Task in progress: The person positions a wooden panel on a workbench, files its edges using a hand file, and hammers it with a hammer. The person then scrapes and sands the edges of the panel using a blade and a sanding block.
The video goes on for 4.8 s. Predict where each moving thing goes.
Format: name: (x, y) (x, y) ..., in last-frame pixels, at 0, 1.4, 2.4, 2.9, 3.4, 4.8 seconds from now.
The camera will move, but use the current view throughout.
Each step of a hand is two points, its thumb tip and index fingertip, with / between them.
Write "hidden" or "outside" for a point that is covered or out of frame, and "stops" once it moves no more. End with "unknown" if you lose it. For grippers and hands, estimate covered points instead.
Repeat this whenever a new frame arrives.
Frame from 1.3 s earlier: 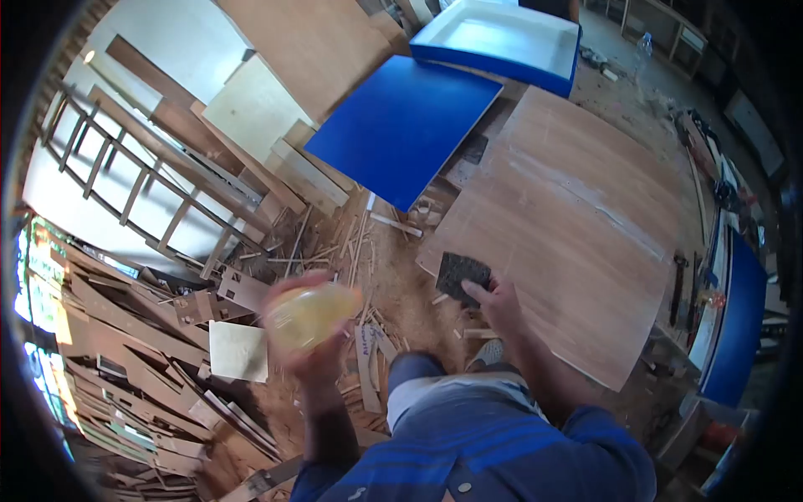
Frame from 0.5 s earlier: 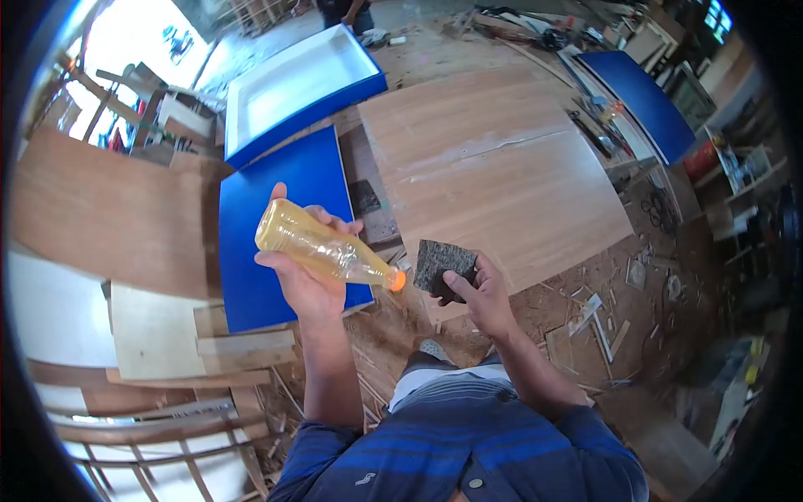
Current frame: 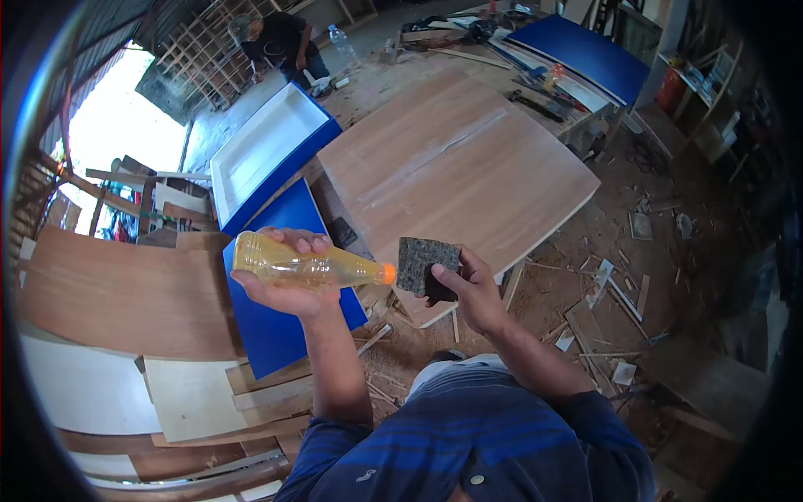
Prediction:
plastic bottle of yellow glue with orange cap: (306, 265) (347, 315) (332, 320) (332, 302) (355, 273) (510, 222)
dark flat square scraper: (428, 267) (477, 277) (457, 292) (441, 288) (443, 287) (604, 198)
left hand: (225, 285)/(274, 237) (247, 366)/(289, 285) (232, 346)/(289, 297) (241, 321)/(296, 280) (307, 299)/(335, 239) (499, 196)/(516, 205)
right hand: (437, 265)/(432, 255) (485, 280)/(478, 264) (463, 296)/(455, 276) (444, 293)/(438, 275) (441, 289)/(436, 277) (603, 201)/(600, 208)

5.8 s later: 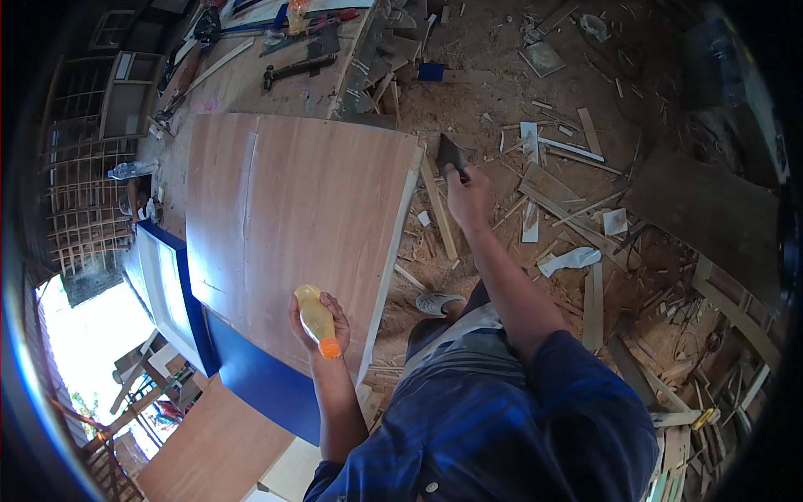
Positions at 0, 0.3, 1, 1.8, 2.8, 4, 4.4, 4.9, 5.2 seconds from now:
plastic bottle of yellow glue with orange cap: (316, 320) (315, 322) (317, 326) (315, 336) (314, 353) (319, 371) (314, 386) (317, 384) (324, 386)
dark flat square scraper: (450, 156) (434, 179) (427, 221) (449, 176) (426, 220) (402, 289) (406, 295) (385, 324) (411, 259)
left hand: (289, 298)/(314, 292) (287, 301)/(311, 296) (290, 304)/(313, 299) (290, 315)/(313, 312) (291, 332)/(312, 332) (298, 352)/(318, 353) (293, 368)/(312, 369) (295, 367)/(315, 364) (302, 369)/(323, 367)
right hand: (449, 172)/(449, 172) (438, 190)/(438, 171) (428, 227)/(422, 210) (444, 189)/(441, 168) (422, 229)/(425, 210) (407, 297)/(398, 282) (407, 309)/(403, 289) (398, 327)/(388, 315) (414, 267)/(406, 248)

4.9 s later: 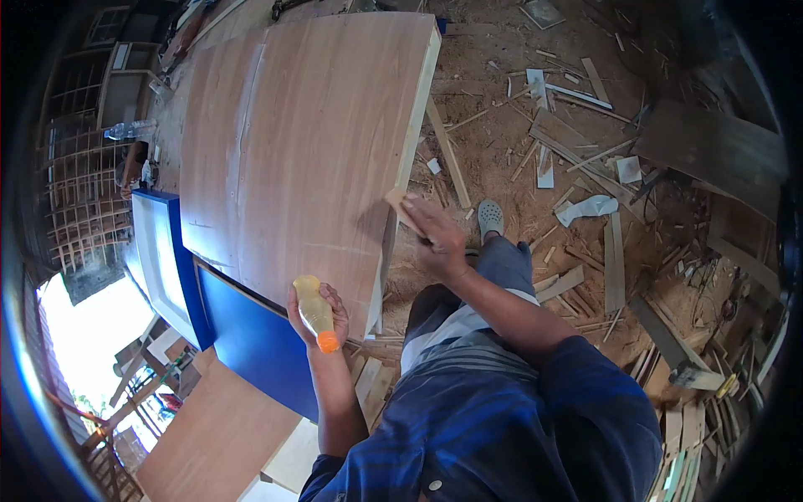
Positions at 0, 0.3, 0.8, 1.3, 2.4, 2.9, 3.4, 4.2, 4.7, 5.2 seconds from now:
plastic bottle of yellow glue with orange cap: (316, 311) (326, 315) (320, 340) (315, 370) (297, 372) outside (264, 432) (275, 453) (249, 473) (240, 471)
dark flat square scraper: (406, 212) (435, 131) (415, 211) (381, 306) (377, 352) (388, 378) (378, 370) (357, 347) (328, 378) (296, 429)
left hand: (288, 288)/(314, 281) (297, 291)/(324, 286) (295, 315)/(319, 311) (292, 347)/(316, 351) (266, 368)/(282, 356) (247, 477)/(226, 465) (269, 435)/(259, 431) (289, 452)/(267, 443) (249, 486)/(229, 463) (223, 491)/(216, 465)
right hand: (422, 219)/(411, 194) (439, 141)/(429, 117) (419, 224)/(407, 202) (386, 316)/(379, 297) (385, 360)/(379, 350) (391, 385)/(391, 371) (381, 379)/(382, 365) (359, 348)/(357, 333) (330, 384)/(324, 368) (297, 434)/(289, 416)

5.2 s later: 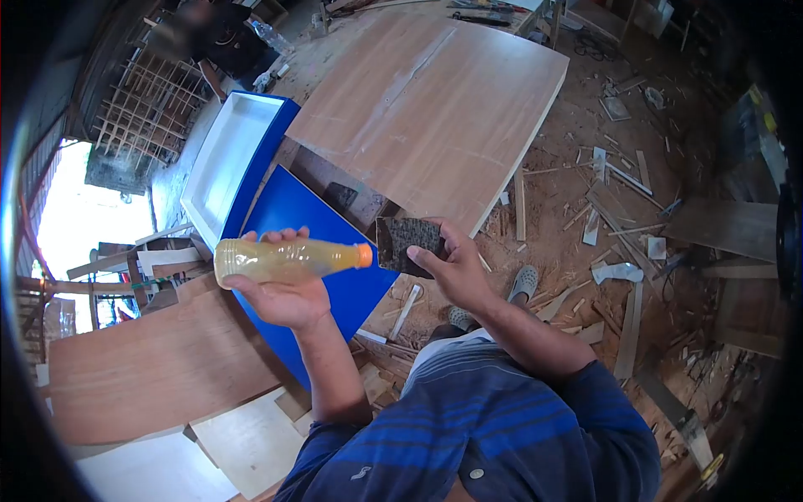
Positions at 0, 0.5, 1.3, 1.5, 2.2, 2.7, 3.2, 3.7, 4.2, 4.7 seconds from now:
plastic bottle of yellow glue with orange cap: (289, 261) (277, 281) (298, 271) (322, 257) (397, 226) (409, 237) (411, 243) (394, 256) (376, 272) (374, 270)
dark flat square scraper: (409, 246) (385, 264) (401, 265) (417, 263) (538, 180) (516, 177) (542, 144) (515, 196) (481, 251) (515, 208)
left hand: (218, 283)/(253, 236) (205, 295)/(245, 261) (230, 287)/(268, 245) (283, 273)/(303, 229) (387, 190)/(386, 203) (400, 202)/(398, 217) (401, 207)/(401, 221) (385, 222)/(386, 232) (368, 239)/(373, 247) (366, 237)/(369, 243)
right hand: (410, 251)/(412, 225) (387, 269)/(389, 244) (401, 268)/(397, 249) (416, 266)/(409, 252) (537, 188)/(542, 176) (509, 191)/(521, 165) (544, 156)/(542, 137) (516, 207)/(514, 188) (483, 263)/(479, 243) (511, 221)/(523, 200)

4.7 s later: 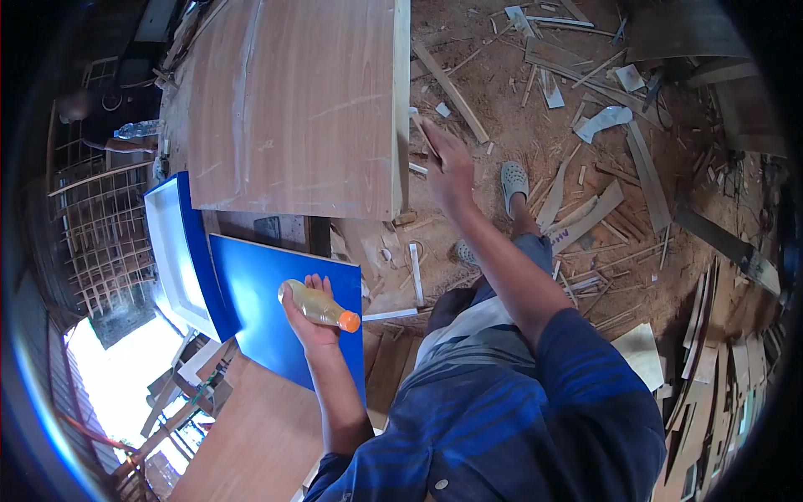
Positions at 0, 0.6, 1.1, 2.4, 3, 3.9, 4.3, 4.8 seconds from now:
plastic bottle of yellow glue with orange cap: (316, 305) (316, 292) (323, 292) (334, 265) (334, 266) (324, 302) (322, 306) (314, 304)
dark flat square scraper: (425, 137) (431, 163) (418, 137) (423, 117) (425, 57) (422, 199) (420, 234) (438, 107)
left hand: (283, 283)/(298, 279) (283, 267)/(299, 267) (291, 268)/(305, 268) (299, 238)/(316, 241) (298, 238)/(317, 240) (290, 278)/(307, 273) (287, 283)/(304, 279) (277, 283)/(297, 276)
right hand: (432, 155)/(427, 122) (437, 170)/(418, 146) (426, 147)/(407, 128) (426, 127)/(416, 105) (431, 67)/(414, 49) (425, 206)/(410, 189) (422, 240)/(407, 221) (440, 120)/(434, 89)

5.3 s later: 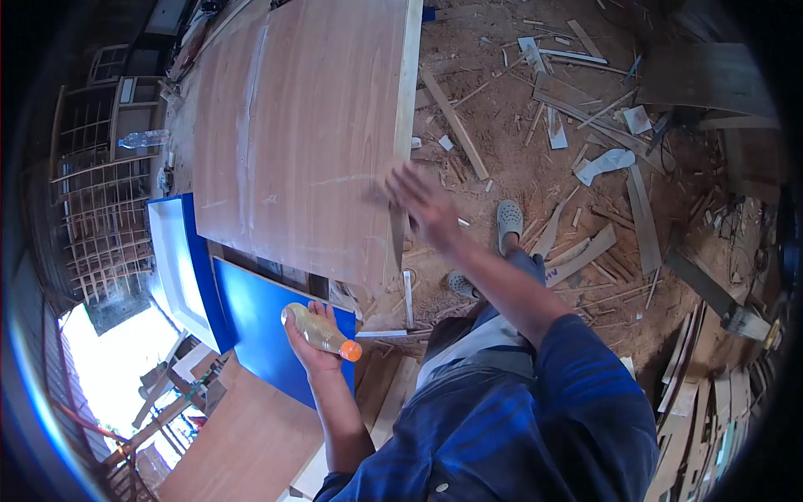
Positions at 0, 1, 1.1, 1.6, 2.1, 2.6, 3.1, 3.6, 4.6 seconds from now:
plastic bottle of yellow glue with orange cap: (319, 330) (314, 301) (312, 302) (319, 286) (328, 255) (326, 249) (300, 299) (289, 313) (295, 281)
dark flat square scraper: (400, 191) (414, 218) (429, 172) (403, 78) (423, 42) (424, 141) (421, 122) (432, 122) (557, 197)
left hand: (285, 309)/(302, 305) (279, 277)/(299, 272) (275, 277)/(294, 271) (282, 258)/(300, 257) (291, 224)/(306, 228) (288, 215)/(306, 218) (267, 275)/(286, 269) (255, 295)/(275, 282) (252, 270)/(275, 258)
right hand: (407, 201)/(389, 183) (429, 223)/(408, 203) (437, 186)/(420, 162) (418, 99)/(397, 69) (434, 53)/(415, 32) (435, 152)/(415, 130) (429, 139)/(409, 112) (438, 145)/(425, 122) (555, 204)/(568, 181)

